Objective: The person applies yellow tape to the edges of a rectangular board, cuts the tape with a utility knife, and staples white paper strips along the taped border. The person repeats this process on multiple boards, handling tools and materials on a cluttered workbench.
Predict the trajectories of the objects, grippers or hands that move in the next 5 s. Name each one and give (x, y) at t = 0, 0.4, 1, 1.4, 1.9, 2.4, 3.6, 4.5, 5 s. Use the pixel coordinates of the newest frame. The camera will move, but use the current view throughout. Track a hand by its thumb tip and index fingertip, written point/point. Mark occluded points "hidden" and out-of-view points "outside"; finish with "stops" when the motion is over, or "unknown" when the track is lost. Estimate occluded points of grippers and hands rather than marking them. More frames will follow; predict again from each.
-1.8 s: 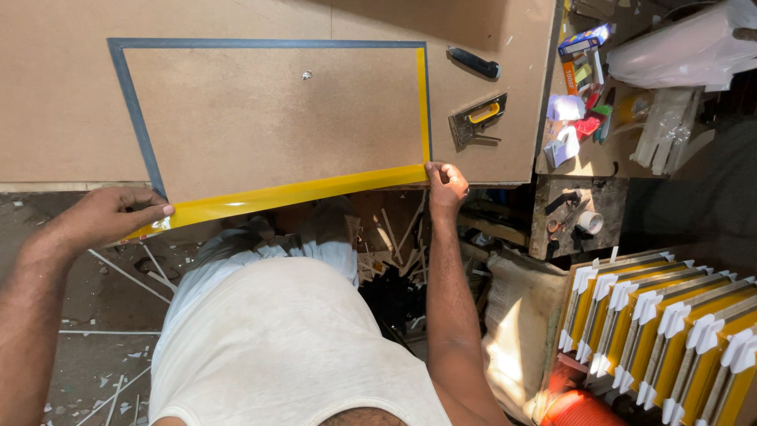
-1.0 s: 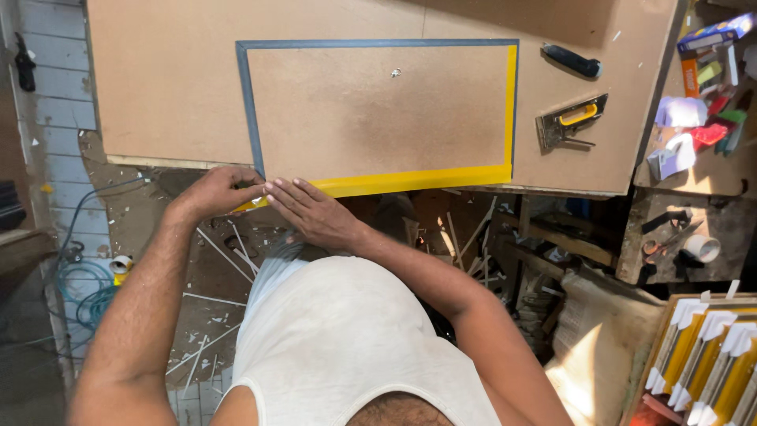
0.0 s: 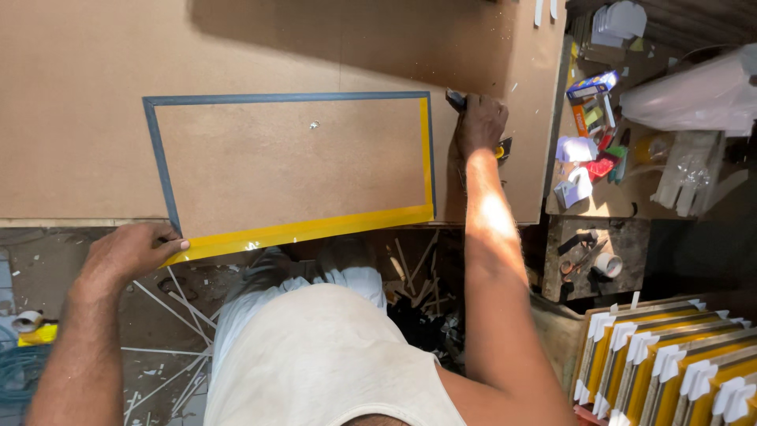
roll of yellow tape: (154, 258) (162, 255) (158, 260) (143, 263) (122, 259) (147, 227) (176, 236) (191, 266) (183, 285)
black utility knife: (461, 102) (294, 190) (203, 256) (232, 217) (257, 153) stops
left hand: (185, 247)/(175, 241) (187, 245)/(181, 236) (175, 244)/(176, 240) (156, 251)/(163, 240) (149, 254)/(122, 234) (202, 253)/(181, 221) (217, 246)/(198, 225) (202, 258)/(180, 245) (197, 268)/(174, 260)
right hand: (461, 103)/(467, 87) (285, 188)/(285, 180) (193, 276)/(194, 245) (219, 238)/(227, 214) (180, 254)/(149, 235) (270, 243)/(246, 230) (355, 224)/(342, 210) (219, 251)/(210, 228) (160, 149)/(173, 144)

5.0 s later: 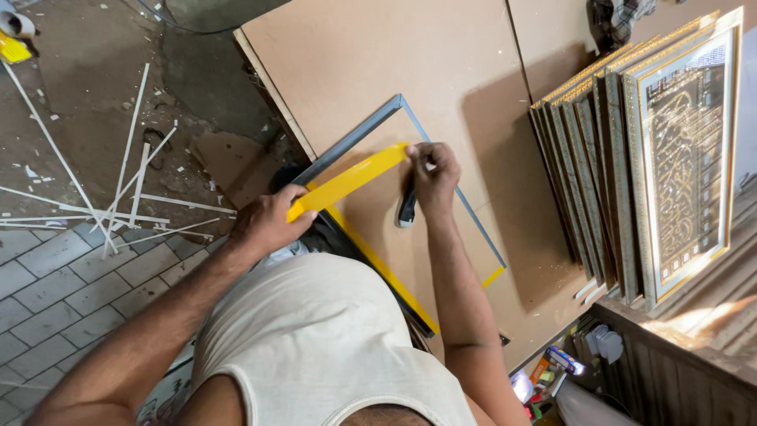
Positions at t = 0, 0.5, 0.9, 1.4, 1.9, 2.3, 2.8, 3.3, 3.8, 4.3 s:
roll of yellow tape: (292, 209) (288, 194) (285, 190) (283, 190) (283, 189) (284, 189) (269, 186) (283, 173) (277, 172) (286, 173)
black utility knife: (409, 201) (409, 201) (409, 201) (409, 201) (357, 198) (327, 208) (381, 213) (410, 210) stops
left hand: (317, 212)/(307, 189) (313, 183)/(306, 186) (310, 178)/(305, 184) (309, 179)/(303, 183) (308, 181)/(297, 185) (305, 181)/(296, 182) (285, 185)/(275, 173) (316, 179)/(297, 160) (315, 170)/(291, 150) (308, 173)/(293, 151)
right hand: (404, 143)/(413, 150) (393, 86)/(397, 96) (388, 86)/(397, 80) (314, 175)/(359, 132) (351, 208)/(354, 183) (329, 223)/(325, 192) (371, 220)/(378, 196) (326, 189)/(311, 172) (381, 98)/(374, 90) (296, 213)/(307, 173)

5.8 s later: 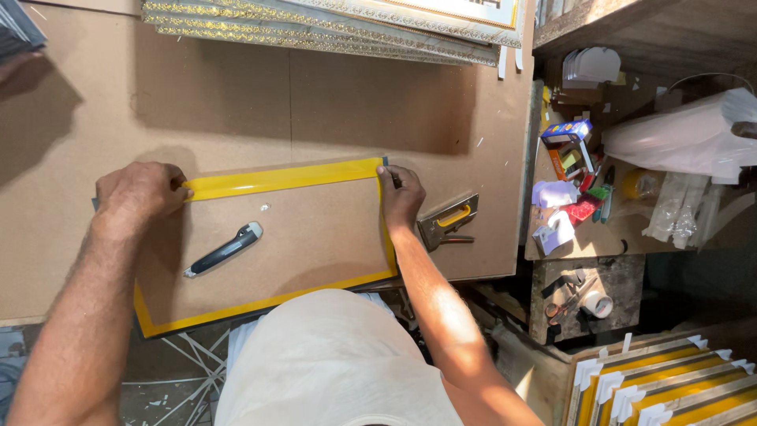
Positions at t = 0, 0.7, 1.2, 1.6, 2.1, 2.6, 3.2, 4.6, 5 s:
roll of yellow tape: (180, 192) (188, 189) (200, 189) (88, 194) (113, 203) (118, 201) (107, 199) (29, 174) (27, 190)
black utility knife: (225, 250) (225, 250) (225, 250) (225, 250) (225, 250) (225, 250) (225, 250) (198, 252) (207, 253)
left hand: (187, 195)/(180, 185) (195, 194)/(190, 184) (201, 191)/(194, 184) (113, 211)/(123, 195) (122, 215)/(129, 205) (122, 214)/(124, 206) (124, 213)/(116, 201) (72, 182)/(71, 171) (108, 206)/(94, 183)
right hand: (381, 166)/(386, 165) (353, 171)/(369, 150) (321, 195)/(373, 154) (328, 193)/(376, 156) (330, 190)/(376, 157) (325, 185)/(374, 153) (74, 276)/(111, 195) (166, 271)/(188, 267) (171, 238)/(156, 207)

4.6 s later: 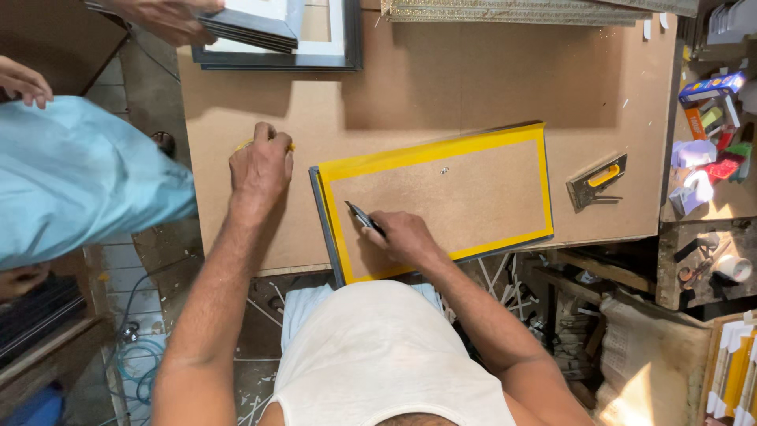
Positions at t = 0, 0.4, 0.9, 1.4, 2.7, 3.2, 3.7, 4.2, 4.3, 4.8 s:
rectangular picture frame with brown backing board: (435, 204) (435, 204) (435, 204) (435, 204) (435, 204) (423, 201) (461, 207) (531, 206) (534, 197) (539, 185)
roll of yellow tape: (258, 150) (266, 162) (275, 162) stops
black utility knife: (365, 220) (368, 222) (368, 222) (368, 222) (443, 209) (563, 120) stops
white paper corner piece: hidden hidden hidden hidden hidden (721, 153) (684, 153) (696, 124) (662, 126) (616, 140)
left hand: (289, 156)/(288, 147) (318, 175)/(314, 154) (349, 175)/(345, 168) (347, 165)/(341, 164) (478, 224)/(461, 192) (473, 262)/(473, 214) (484, 252)/(499, 221) (614, 184)/(631, 166) (622, 172)/(636, 156) (641, 146)/(651, 121)
right hand: (364, 230)/(375, 229) (367, 201)/(361, 173) (467, 161)/(464, 149) (495, 139)/(494, 134) (609, 206)/(614, 208) (689, 151)/(712, 150) (681, 148)/(686, 152) (711, 137)/(708, 137) (681, 147)/(678, 143) (587, 148)/(597, 142)

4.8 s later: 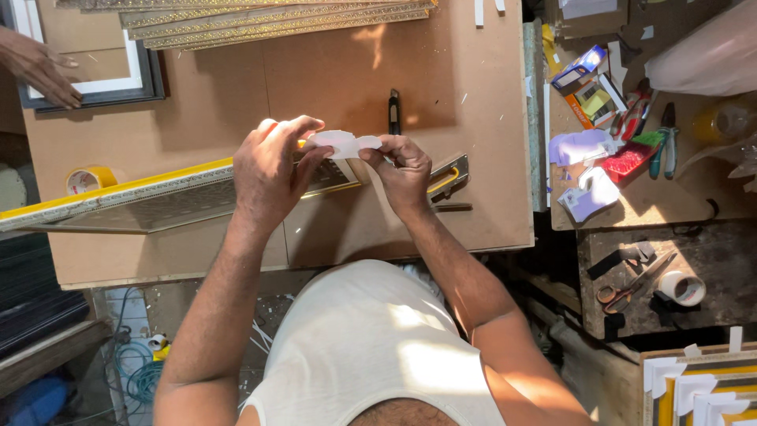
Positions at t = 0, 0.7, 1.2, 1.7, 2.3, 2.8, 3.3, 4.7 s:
rectangular picture frame with brown backing board: (183, 199) (176, 217) (217, 252) (230, 240) (238, 240) (238, 240) (238, 240) (286, 245)
metal staple gun with yellow handle: (447, 183) (447, 183) (447, 183) (447, 183) (426, 213) (401, 222) (417, 197) (427, 183)
white paper corner piece: (343, 144) (347, 172) (360, 227) (366, 210) (372, 208) (370, 205) (367, 208) (398, 184)
left hand: (333, 150)/(316, 123) (340, 194)/(336, 167) (248, 282)/(246, 253) (347, 255)/(339, 205) (373, 226)/(369, 206) (374, 226)/(369, 207) (284, 229)/(250, 211) (297, 278)/(255, 268)
right hand: (366, 154)/(374, 146) (341, 188)/(358, 165) (367, 238)/(370, 232) (382, 216)/(370, 213) (421, 226)/(429, 208) (387, 230)/(408, 228) (391, 216)/(411, 190) (547, 144)/(570, 144)

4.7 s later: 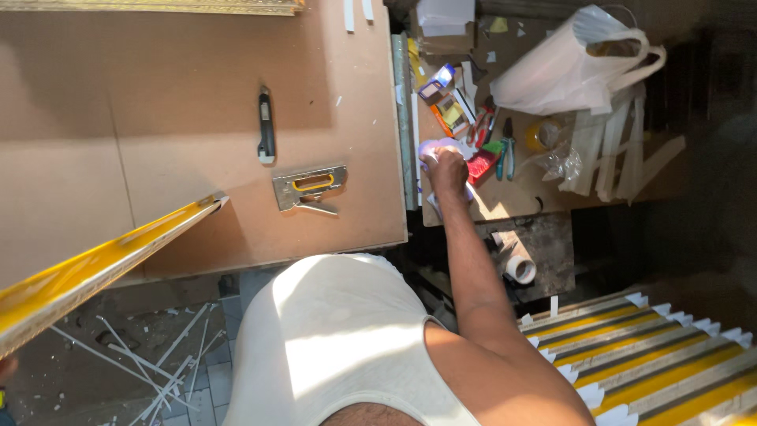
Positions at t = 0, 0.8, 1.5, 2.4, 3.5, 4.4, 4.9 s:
rectangular picture frame with brown backing board: (95, 270) outside outside outside (59, 260) (96, 267) (96, 267)
metal staple gun with yellow handle: (310, 188) (310, 188) (310, 188) (310, 188) (310, 188) (294, 215) (281, 217)
white paper corner piece: (438, 150) (427, 150) (165, 91) outside (242, 232) (250, 225) (243, 227)
left hand: (109, 309)/(43, 303) outside outside outside (251, 273)/(222, 236) (259, 239)/(244, 227) (259, 239)/(243, 229)
right hand: (414, 151)/(433, 152) (422, 149)/(430, 146) (220, 142)/(237, 106) outside (258, 232)/(249, 232) (280, 232)/(298, 218) (266, 234)/(286, 221)

